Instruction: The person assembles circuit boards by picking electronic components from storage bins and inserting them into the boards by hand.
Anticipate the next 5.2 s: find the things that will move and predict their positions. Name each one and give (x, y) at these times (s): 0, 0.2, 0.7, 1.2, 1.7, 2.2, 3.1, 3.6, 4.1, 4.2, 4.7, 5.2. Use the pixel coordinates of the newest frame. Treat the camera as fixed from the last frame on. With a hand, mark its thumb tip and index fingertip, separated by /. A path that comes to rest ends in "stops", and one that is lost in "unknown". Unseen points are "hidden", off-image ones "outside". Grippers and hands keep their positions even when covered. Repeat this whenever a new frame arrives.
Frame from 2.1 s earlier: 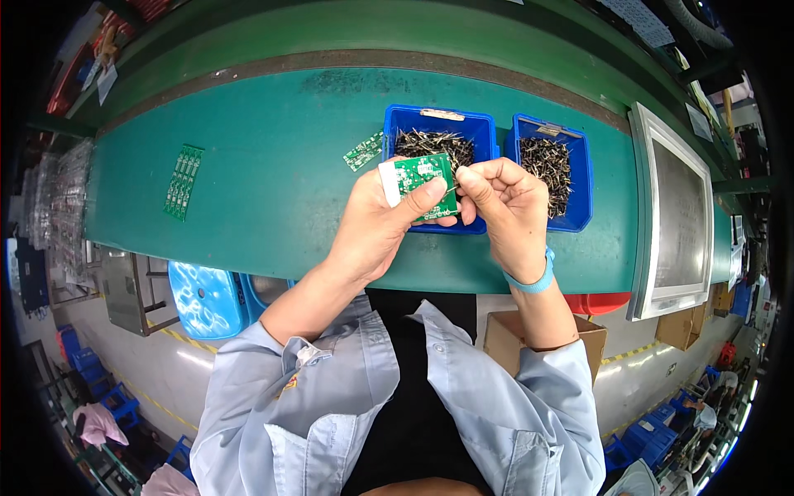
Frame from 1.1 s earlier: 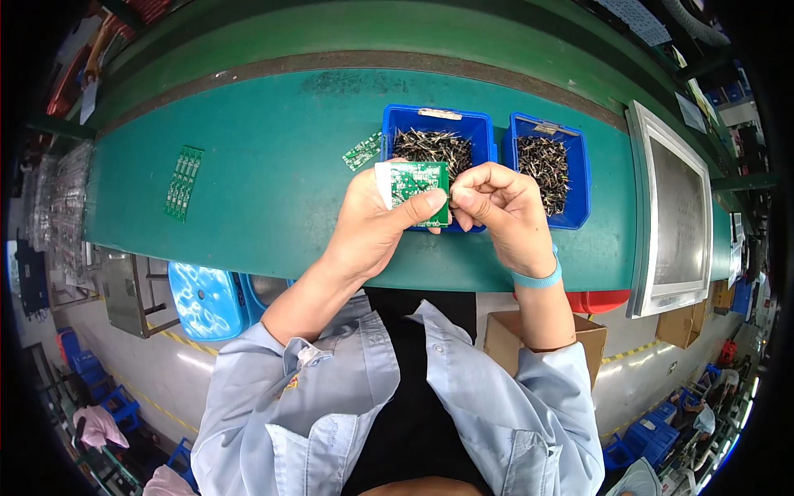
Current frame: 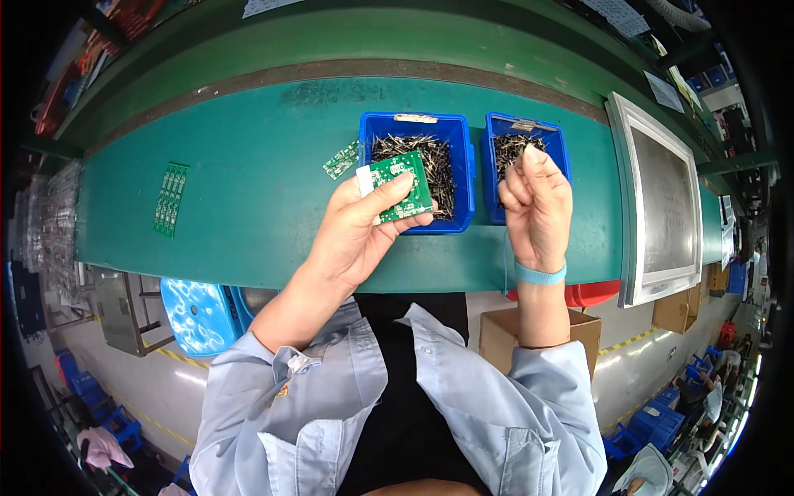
taped stack of green circuit boards: (396, 187) (396, 187) (411, 192) (405, 199) (372, 176) (367, 174) (368, 182) (373, 183) (384, 187) (390, 191) stops
small black component with wire leads: (526, 146) (523, 150) (447, 186) (439, 197) hidden hidden hidden hidden hidden hidden hidden hidden
small black component with wire leads: hidden hidden hidden hidden hidden hidden hidden (427, 160) (439, 182) (436, 188) (433, 185) (428, 189)
left hand: (403, 181)/(415, 171) (407, 180)/(418, 172) (426, 183)/(435, 181) (430, 198)/(433, 191) (378, 157)/(391, 156) (368, 159)/(381, 155) (370, 166)/(375, 157) (376, 170)/(383, 163) (393, 174)/(397, 164) (397, 175)/(403, 166) (411, 184)/(416, 173) (419, 192)/(415, 181)
right hand: (526, 158)/(519, 155) (527, 163)/(522, 159) (452, 194)/(448, 193) (440, 205)/(438, 201) (520, 163)/(519, 156) (434, 180)/(439, 182) (428, 183)/(423, 173) (439, 171)/(435, 169) (449, 183)/(440, 177) (450, 187)/(441, 181) (440, 190)/(439, 191) (436, 194)/(438, 196)

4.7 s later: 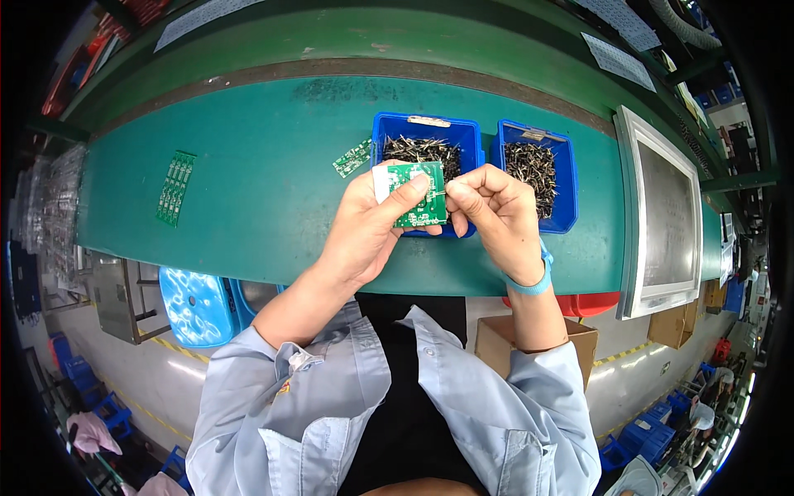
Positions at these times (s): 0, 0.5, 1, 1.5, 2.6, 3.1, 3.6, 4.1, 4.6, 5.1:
taped stack of green circuit boards: (411, 195) (406, 194) (415, 206) (417, 193) (378, 178) (376, 182) (359, 174) (388, 187) (411, 191) (405, 191)
small black component with wire leads: (445, 188) (440, 192) (445, 210) (491, 171) hidden hidden hidden hidden hidden hidden
left hand: (424, 186)/(429, 175) (431, 195)/(427, 183) (433, 209)/(436, 193) (422, 179)/(435, 178) (381, 166)/(390, 156) (377, 167)/(385, 160) (358, 160)/(367, 153) (396, 174)/(402, 164) (424, 182)/(432, 172) (428, 192)/(428, 174)
right hand: (452, 193)/(450, 194) (448, 197)/(449, 199) (450, 205)/(446, 206) (501, 178)/(489, 191) (400, 171)/(406, 157) (408, 188)/(416, 185) (424, 191)/(429, 190) (453, 172)/(446, 174) (453, 180)/(453, 187) (450, 186)/(450, 190)

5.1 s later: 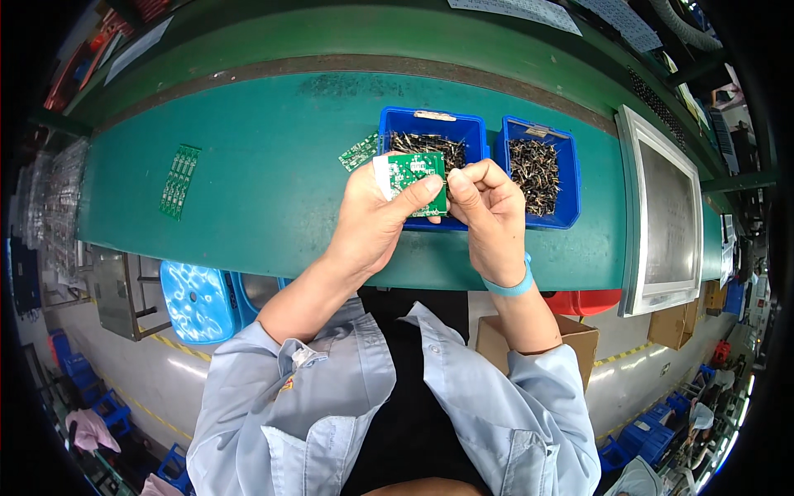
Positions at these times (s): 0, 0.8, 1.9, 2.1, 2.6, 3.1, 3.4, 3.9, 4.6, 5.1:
taped stack of green circuit boards: (412, 184) (416, 180) (428, 183) (426, 186) (396, 169) (373, 161) (383, 163) (386, 164) stops
small black component with wire leads: (447, 181) (453, 182) (462, 188) (459, 191) hidden hidden hidden hidden hidden hidden
small black component with wire leads: hidden hidden hidden hidden hidden hidden (440, 158) (435, 159) (433, 187) (446, 167)
left hand: (435, 185)/(435, 167) (425, 178)/(433, 168) (449, 180)/(453, 174) (448, 184)/(451, 176) (400, 154)/(414, 151) (374, 147)/(386, 144) (386, 149)/(396, 146) stops
right hand: (457, 179)/(457, 183) (463, 186)/(458, 182) (465, 193)/(465, 191) (461, 196)/(461, 194) (548, 163)/(545, 162) (442, 181)/(448, 178) (452, 164)/(452, 161) (452, 176)/(447, 165) (452, 192)/(456, 175) (456, 172)/(455, 161)

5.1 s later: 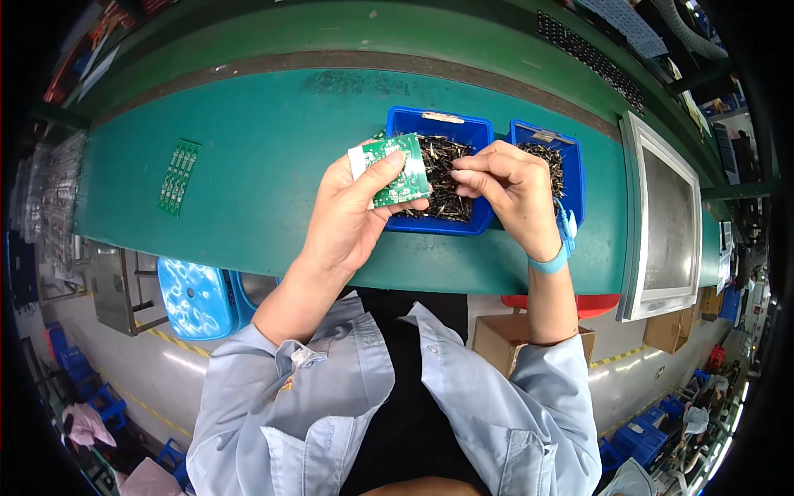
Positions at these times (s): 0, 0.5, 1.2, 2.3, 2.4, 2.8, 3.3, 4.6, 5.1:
taped stack of green circuit boards: (391, 171) (419, 189) (420, 194) (410, 180) (408, 174) (399, 169) (421, 180) (424, 184) (402, 168)
small black component with wire leads: (452, 170) (463, 185) (455, 198) hidden hidden hidden hidden hidden hidden
small black component with wire leads: hidden hidden hidden hidden hidden (445, 163) (461, 178) (491, 173) hidden
left hand: (394, 154)/(406, 151) (426, 175)/(438, 169) (447, 197)/(447, 179) (420, 167)/(433, 163) (415, 162)/(428, 159) (404, 155)/(416, 154) (431, 167)/(442, 164) (436, 175)/(445, 169) (408, 155)/(419, 152)
right hand: (462, 175)/(461, 164) (472, 189)/(466, 175) (462, 203)/(466, 195) (539, 164)/(539, 165) (491, 173)/(492, 171) (457, 172)/(459, 173) (470, 180)/(467, 170) (502, 183)/(496, 180) (453, 182)/(453, 177)

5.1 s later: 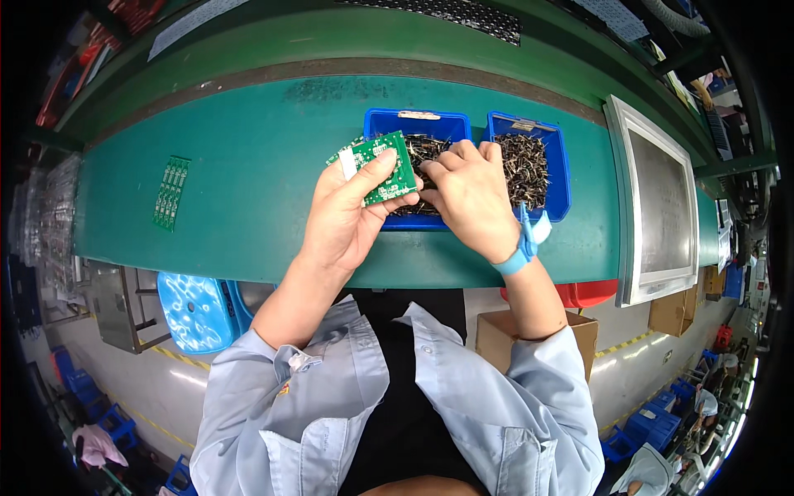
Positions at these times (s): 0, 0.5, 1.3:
taped stack of green circuit boards: (378, 169) (368, 167) (361, 163)
left hand: (383, 155)/(394, 151) (375, 155)/(382, 151) (372, 156)/(376, 147)

